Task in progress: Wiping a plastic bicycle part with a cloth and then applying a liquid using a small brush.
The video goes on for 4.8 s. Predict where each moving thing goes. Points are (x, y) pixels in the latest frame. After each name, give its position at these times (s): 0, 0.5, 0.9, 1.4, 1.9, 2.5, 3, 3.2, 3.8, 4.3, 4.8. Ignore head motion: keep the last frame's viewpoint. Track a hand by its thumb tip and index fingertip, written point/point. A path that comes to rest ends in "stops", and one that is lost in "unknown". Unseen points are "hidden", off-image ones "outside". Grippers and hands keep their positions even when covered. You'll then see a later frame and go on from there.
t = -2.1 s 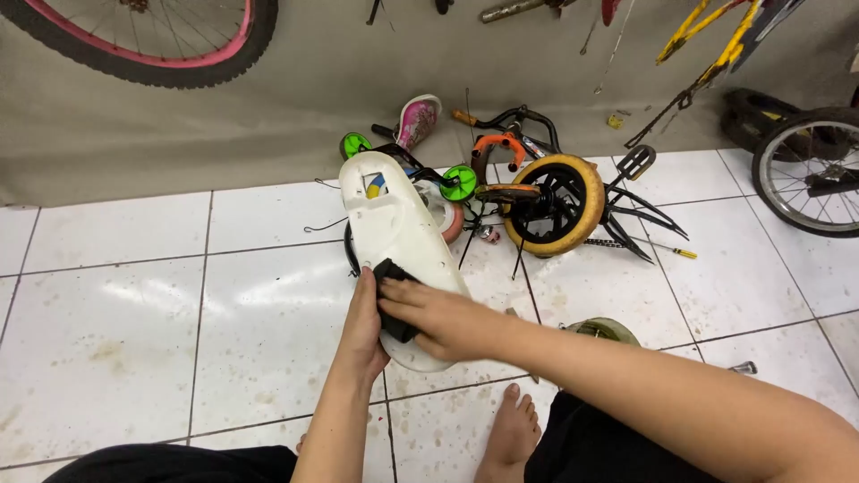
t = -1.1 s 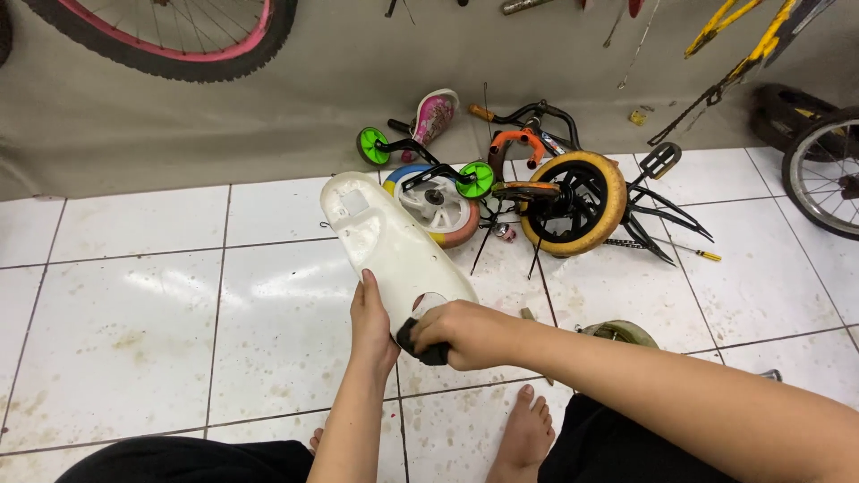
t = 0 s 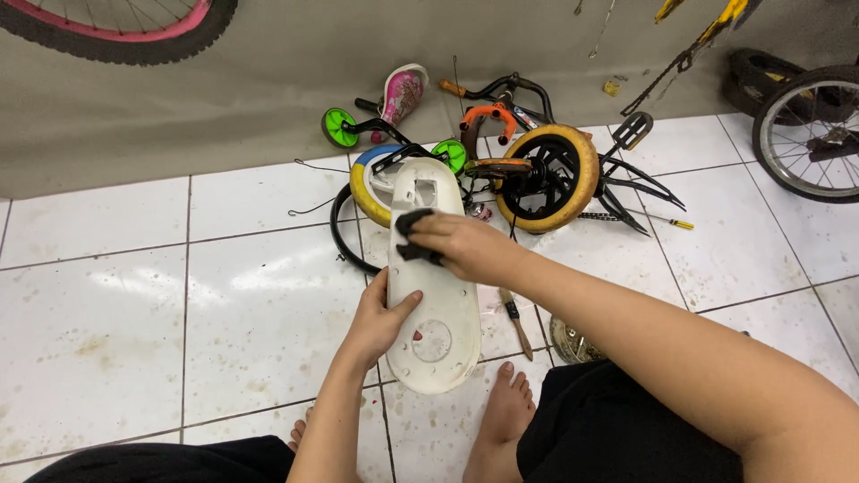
white plastic chain guard with blue cartoon sticker: (431, 279) (423, 264) (416, 266) (410, 259) (400, 253) (452, 293) (447, 289) (439, 283) (433, 280) (363, 254) (357, 236)
black cloth: (416, 236) (427, 212) (418, 222) (427, 308) (422, 284) (421, 213) (441, 199) (433, 211) (439, 198) (424, 284) (398, 309)
left hand: (422, 298)/(403, 269) (406, 284)/(399, 265) (400, 284)/(394, 270) (398, 278)/(389, 266) (376, 247)/(360, 254) (434, 303)/(421, 278) (426, 299)/(423, 282) (423, 296)/(419, 280) (413, 287)/(411, 273) (338, 270)/(351, 270) (348, 260)/(403, 263)
right hand: (447, 253)/(414, 236) (461, 226)/(424, 216) (446, 232)/(416, 226) (441, 313)/(426, 310) (429, 320)/(392, 307) (443, 234)/(417, 212) (455, 219)/(433, 194) (444, 239)/(426, 208) (456, 221)/(437, 192) (442, 295)/(432, 278) (395, 308)/(385, 290)

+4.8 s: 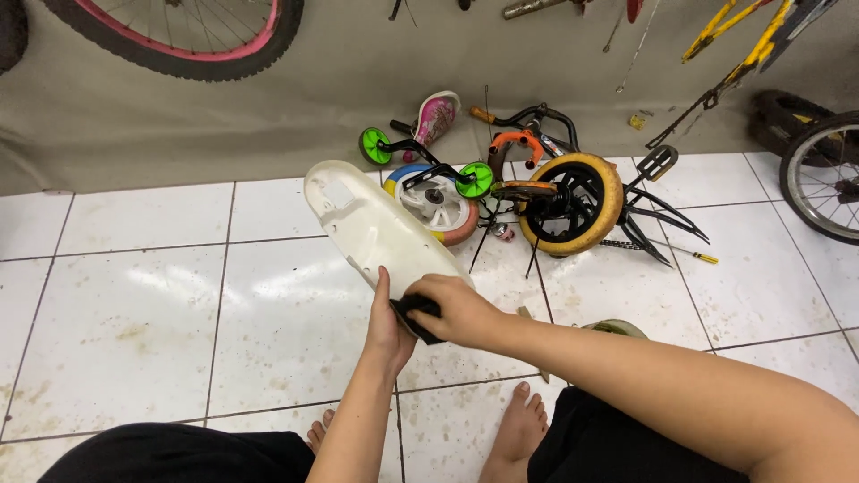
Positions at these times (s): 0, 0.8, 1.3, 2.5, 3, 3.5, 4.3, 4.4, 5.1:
white plastic chain guard with blue cartoon sticker: (384, 246) (391, 254) (436, 264) (429, 266) (403, 270) (452, 301) (451, 315) (450, 302) (462, 311)
black cloth: (419, 317) (447, 311) (448, 250) (419, 291) (447, 339) (438, 258) (440, 279) (458, 263) (457, 218)
left hand: (375, 267)/(425, 275) (366, 255)/(403, 266) (425, 259)/(441, 271) (401, 252)/(395, 271) (379, 274)/(374, 275) (455, 301)/(435, 284) (450, 298)/(432, 289) (458, 298)/(435, 289) (459, 313)/(440, 292)
right hand: (415, 315)/(407, 297) (461, 311)/(456, 301) (451, 247)/(439, 229) (442, 316)/(405, 291) (460, 326)/(444, 334) (463, 279)/(434, 255) (462, 305)/(435, 271) (469, 281)/(452, 247) (468, 246)/(450, 209)

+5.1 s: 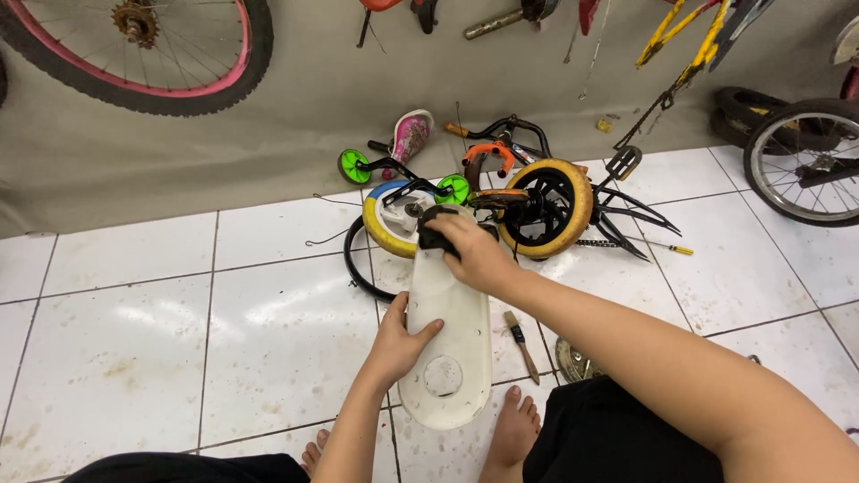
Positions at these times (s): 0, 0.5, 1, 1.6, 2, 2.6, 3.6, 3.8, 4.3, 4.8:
white plastic chain guard with blue cartoon sticker: (447, 319) (438, 308) (430, 313) (426, 312) (432, 319) (423, 314) (402, 270) (381, 277) (378, 272) (410, 272)
black cloth: (436, 229) (435, 234) (414, 273) (414, 288) (423, 280) (411, 288) (402, 303) (388, 335) (426, 311) (399, 301)
left hand: (443, 321)/(425, 302) (429, 314)/(418, 300) (422, 306)/(409, 293) (415, 313)/(403, 299) (425, 318)/(413, 302) (414, 313)/(401, 298) (381, 283)/(401, 279) (351, 268)/(352, 281) (382, 288)/(379, 286) (412, 314)/(398, 291)
right hand: (449, 255)/(429, 221) (449, 266)/(437, 218) (441, 304)/(407, 264) (439, 306)/(410, 281) (446, 301)/(412, 263) (440, 306)/(406, 279) (411, 317)/(393, 292) (406, 354)/(387, 347) (435, 300)/(433, 291) (431, 309)/(407, 294)

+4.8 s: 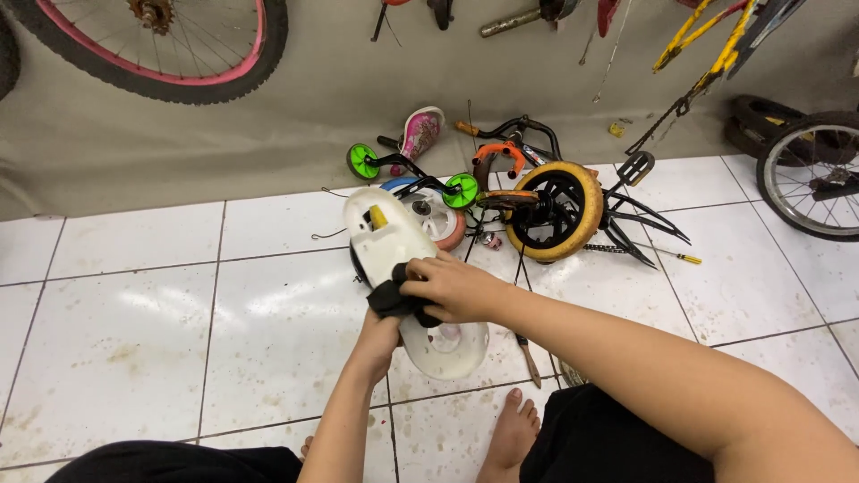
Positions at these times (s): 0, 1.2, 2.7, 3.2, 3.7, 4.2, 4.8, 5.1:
white plastic chain guard with blue cartoon sticker: (411, 268) (365, 259) (366, 275) (353, 267) (354, 256) (363, 263) (361, 269) (363, 271)
black cloth: (399, 298) (415, 338) (437, 441) stops
small wooden-handled paintbrush: (526, 354) (526, 354) (526, 354) (526, 354) (526, 354) (526, 354) (491, 284) (486, 279)
left hand: (412, 311)/(398, 288) (351, 282)/(350, 273) (351, 269)/(338, 285) (383, 266)/(372, 267) (367, 297)/(352, 285) (357, 280)/(359, 284) (349, 280)/(360, 294) (354, 288)/(358, 298)
right hand: (432, 306)/(407, 291) (429, 335)/(416, 331) (423, 304)/(413, 285) (403, 327)/(398, 296) (491, 252)/(487, 243) (545, 383)/(539, 367) (527, 361)/(526, 351) (525, 358)/(522, 350)

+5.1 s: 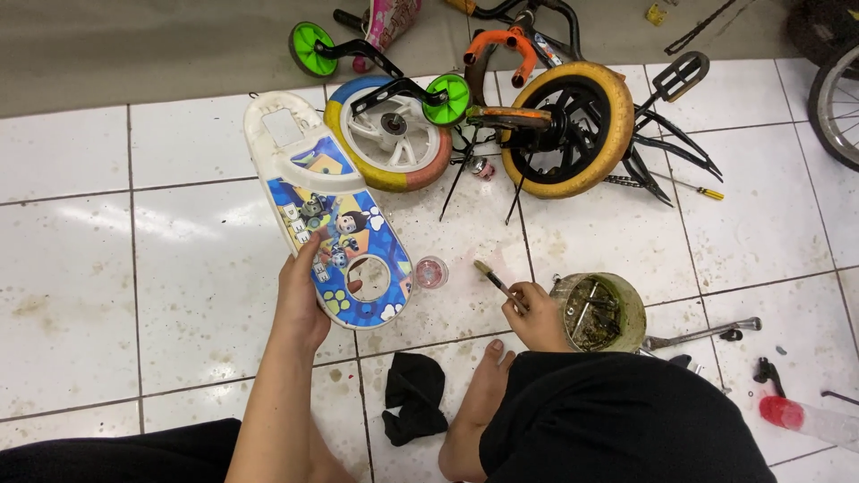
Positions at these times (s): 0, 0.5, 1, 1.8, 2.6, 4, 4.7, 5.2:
white plastic chain guard with blue cartoon sticker: (327, 209) (338, 217) (364, 244) (380, 233) (387, 238) (403, 250) (397, 249) (395, 249)
small wooden-handled paintbrush: (501, 286) (524, 285) (551, 309) (526, 214) hidden (279, 358) hidden hidden
left hand: (315, 234)/(323, 240) (348, 258)/(335, 232) (353, 265)/(339, 244) (319, 273)/(341, 232) (278, 264)/(354, 237) (340, 283)/(360, 247) (293, 266)/(356, 245) (286, 266)/(360, 245)
right hand: (513, 303)/(511, 295) (537, 281)/(537, 274) (557, 260)/(554, 255) (565, 108)/(538, 115) (437, 196)/(425, 178) (447, 188)/(439, 175) (420, 240)/(401, 235) (427, 228)/(414, 225)

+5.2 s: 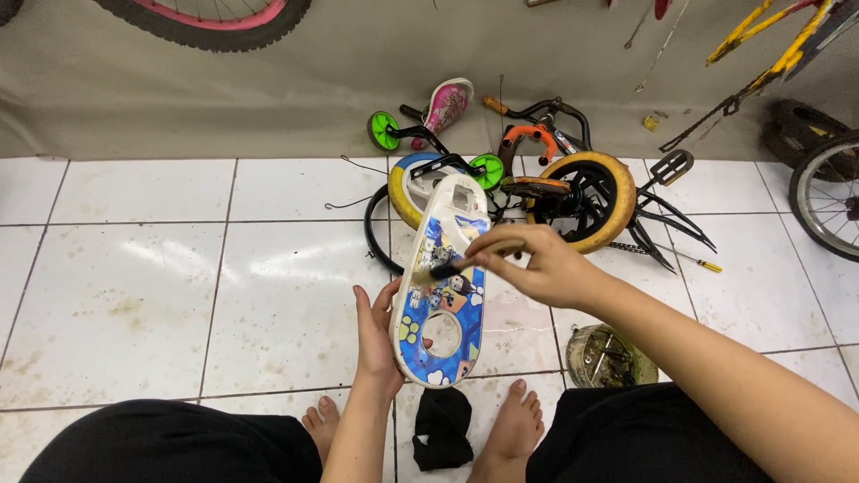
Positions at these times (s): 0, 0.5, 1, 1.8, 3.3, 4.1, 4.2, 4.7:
white plastic chain guard with blue cartoon sticker: (442, 282) (449, 286) (459, 293) (450, 277) stops
small wooden-handled paintbrush: (464, 263) (490, 232) (528, 187) (466, 277) (491, 227) (526, 190) (511, 213) (494, 228)
left hand: (352, 286)/(410, 278) (393, 285)/(416, 282) (402, 288)/(421, 287) (437, 328)/(425, 286) (430, 330)/(422, 290) (420, 333)/(401, 274) (418, 329)/(392, 269) (418, 326)/(390, 269)
right hand: (480, 253)/(468, 253) (505, 220)/(496, 218) (542, 179)/(534, 175) (475, 273)/(466, 269) (507, 220)/(497, 217) (541, 188)/(534, 187) (534, 202)/(523, 203) (504, 234)/(501, 228)

